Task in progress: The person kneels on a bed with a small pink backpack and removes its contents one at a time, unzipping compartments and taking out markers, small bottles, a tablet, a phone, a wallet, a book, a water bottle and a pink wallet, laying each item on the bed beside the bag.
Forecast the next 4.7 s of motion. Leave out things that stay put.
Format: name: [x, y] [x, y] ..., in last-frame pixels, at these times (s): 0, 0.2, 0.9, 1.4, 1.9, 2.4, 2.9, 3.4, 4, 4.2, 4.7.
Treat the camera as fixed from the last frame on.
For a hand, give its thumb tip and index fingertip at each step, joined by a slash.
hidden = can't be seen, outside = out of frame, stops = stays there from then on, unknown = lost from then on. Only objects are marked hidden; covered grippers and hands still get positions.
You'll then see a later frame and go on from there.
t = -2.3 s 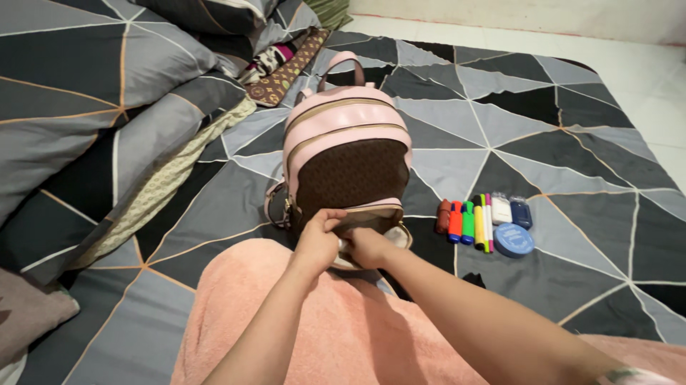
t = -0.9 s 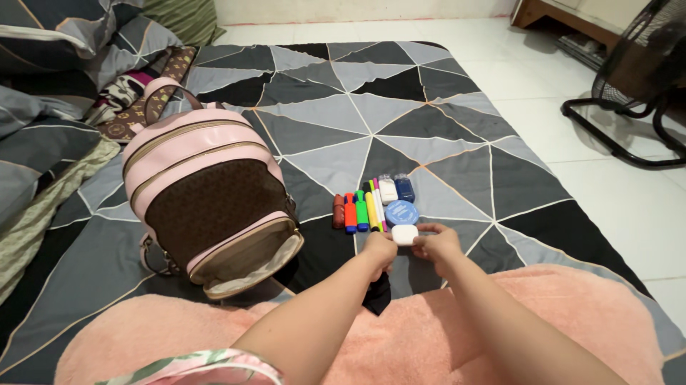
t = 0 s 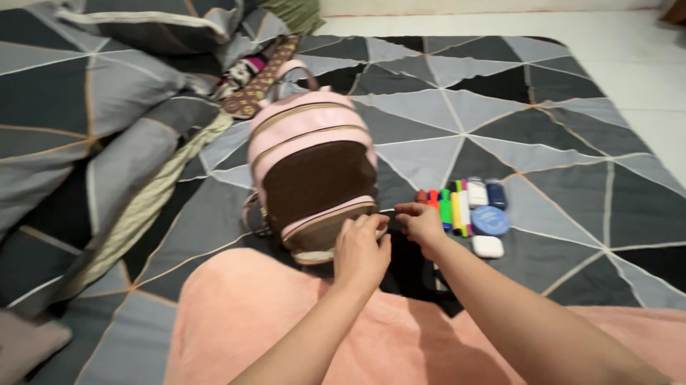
left hand: [388, 233]/[387, 220] [367, 248]/[360, 229] [336, 232]/[336, 229] [332, 216]/[332, 215] [334, 217]/[330, 208] [331, 210]/[323, 216] [314, 207]/[314, 215] [290, 234]/[297, 242] [299, 254]/[299, 256] [296, 253]/[293, 243] [278, 225]/[281, 216]
right hand: [400, 217]/[395, 209] [384, 220]/[377, 211] [381, 224]/[378, 224] [380, 197]/[381, 202] [338, 206]/[341, 203] [356, 219]/[349, 206] [367, 192]/[367, 187] [366, 184]/[365, 178] [366, 197]/[365, 191] [366, 200]/[364, 194] [351, 173]/[319, 141]

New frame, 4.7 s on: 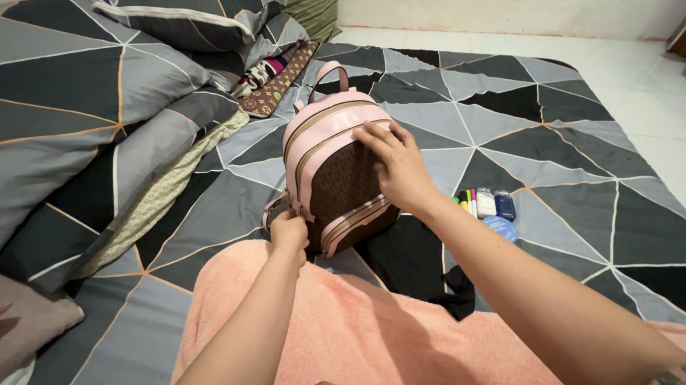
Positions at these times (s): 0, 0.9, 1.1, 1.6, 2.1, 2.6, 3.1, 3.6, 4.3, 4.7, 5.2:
pink and brown backpack: [341, 171] [344, 178] [344, 177] [343, 174] [346, 175] [347, 173] [349, 172] [346, 170] [348, 167] [355, 171] [351, 172]
left hand: [301, 217]/[303, 208] [306, 145]/[313, 161] [329, 135]/[329, 153] [326, 148]/[318, 152] [334, 164]/[320, 149] [334, 164]/[323, 150] [378, 152]/[362, 133] [366, 155]/[352, 134] [371, 184]/[388, 162] [405, 209]/[403, 188] [338, 182]/[336, 178]
right hand: [383, 167]/[357, 134] [372, 174]/[358, 145] [355, 171]/[357, 147] [334, 158]/[328, 147] [358, 134]/[352, 126] [408, 117]/[402, 115] [408, 125]/[407, 125] [415, 144]/[412, 145] [423, 141]/[416, 135] [424, 176]/[411, 175] [432, 185]/[419, 170]

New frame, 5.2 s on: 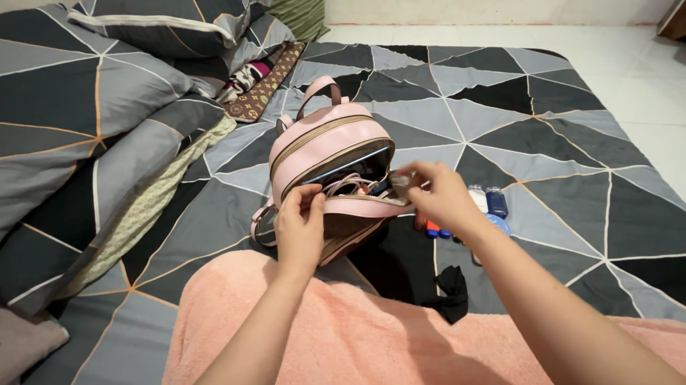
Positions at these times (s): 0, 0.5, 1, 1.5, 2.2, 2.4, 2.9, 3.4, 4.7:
black tablet: [348, 167] [348, 175] [340, 170] [347, 139] [397, 89] [467, 78] [510, 126] [546, 140] [537, 191]
left hand: [320, 194]/[318, 190] [329, 199]/[316, 205] [299, 189]/[292, 188] [312, 167]/[304, 160] [381, 62]/[375, 55] [468, 47]/[463, 38] [477, 89]/[471, 90] [498, 168]/[501, 161] [546, 231]/[529, 218]
right hand: [417, 193]/[403, 178] [395, 176]/[391, 165] [384, 167]/[381, 162] [394, 126]/[387, 120] [445, 94]/[440, 87] [447, 131]/[444, 122] [527, 156]/[519, 150] [580, 170]/[580, 154] [573, 224]/[580, 219]

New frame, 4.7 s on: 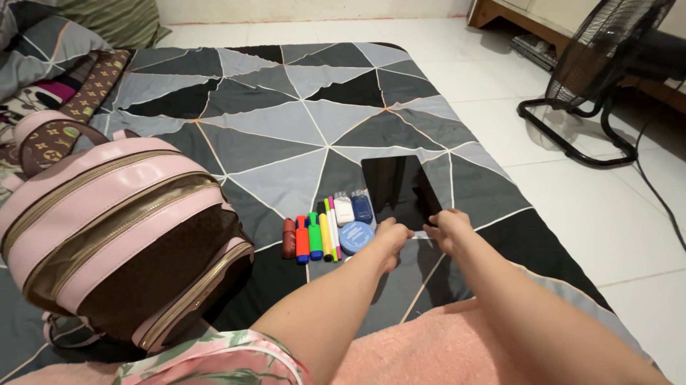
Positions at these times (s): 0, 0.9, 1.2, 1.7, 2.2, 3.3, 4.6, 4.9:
pink and brown backpack: [126, 241] [126, 241] [126, 241] [132, 251] [142, 245] [141, 237] stops
white charger with coiled cable: [101, 290] [101, 290] [101, 290] [101, 290] [115, 314] [178, 266] [377, 260] [376, 259]
left hand: [412, 234]/[398, 220] [311, 264]/[316, 243] [89, 248]/[101, 227] [93, 236]/[126, 237] [149, 279]/[128, 225] [205, 220]/[202, 187] [370, 250]/[369, 239] [368, 249]/[363, 242]
right hand: [435, 218]/[440, 210] [353, 231]/[352, 208] [237, 205]/[223, 186] [177, 309]/[170, 294] [202, 356]/[209, 346] [232, 262]/[264, 180] [390, 257]/[385, 252] [388, 256]/[385, 254]

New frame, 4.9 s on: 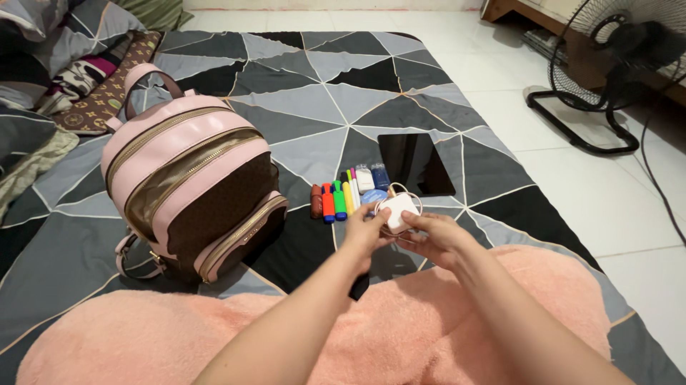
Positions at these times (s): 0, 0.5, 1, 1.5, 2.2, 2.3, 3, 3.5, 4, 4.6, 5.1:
white charger with coiled cable: [399, 211] [394, 199] [411, 215] [420, 225] stops
phone in dark blue case: hidden hidden hidden hidden hidden hidden hidden hidden [210, 214] [237, 196] [224, 189]
left hand: [387, 210]/[382, 206] [376, 204]/[385, 203] [401, 218]/[402, 220] [417, 244]/[418, 237] [411, 233]/[400, 221] [400, 220]/[388, 205] [133, 154]/[145, 148] [148, 150]/[193, 179] [171, 173]/[186, 178] [218, 202]/[223, 199] [210, 188]/[207, 182]
right hand: [406, 214]/[402, 214] [396, 201]/[392, 196] [420, 214]/[413, 214] [430, 230]/[430, 226] [428, 215]/[443, 199] [425, 204]/[439, 188] [216, 151]/[208, 132] [209, 206]/[215, 203] [244, 268]/[265, 271] [246, 246]/[255, 249] [255, 222]/[245, 210]

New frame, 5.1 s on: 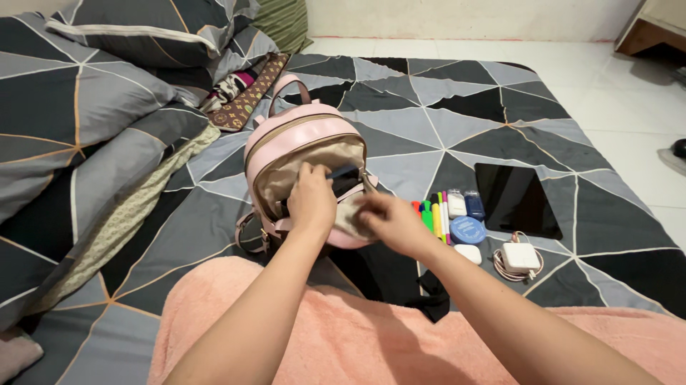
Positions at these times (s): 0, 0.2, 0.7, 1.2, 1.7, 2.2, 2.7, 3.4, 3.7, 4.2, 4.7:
phone in dark blue case: [341, 182] [329, 178] [389, 129] [433, 166] [449, 206] [504, 190] [518, 200] [518, 192] [519, 192] [527, 195] [527, 195]
left hand: [331, 180]/[328, 174] [316, 170]/[312, 165] [379, 117]/[378, 99] [410, 160]/[409, 148] [427, 205]/[428, 188] [473, 216]/[462, 205] [500, 205]/[499, 208] [505, 193]/[502, 206] [505, 194]/[500, 208] [455, 145]/[459, 148] [306, 143]/[309, 137]
right hand: [363, 214]/[355, 203] [369, 194]/[372, 165] [366, 171]/[360, 158] [445, 202]/[441, 195] [469, 235]/[458, 239] [519, 206]/[516, 216] [529, 218]/[526, 228] [537, 221]/[541, 211] [539, 224]/[541, 212] [476, 160]/[474, 152] [346, 142]/[336, 134]

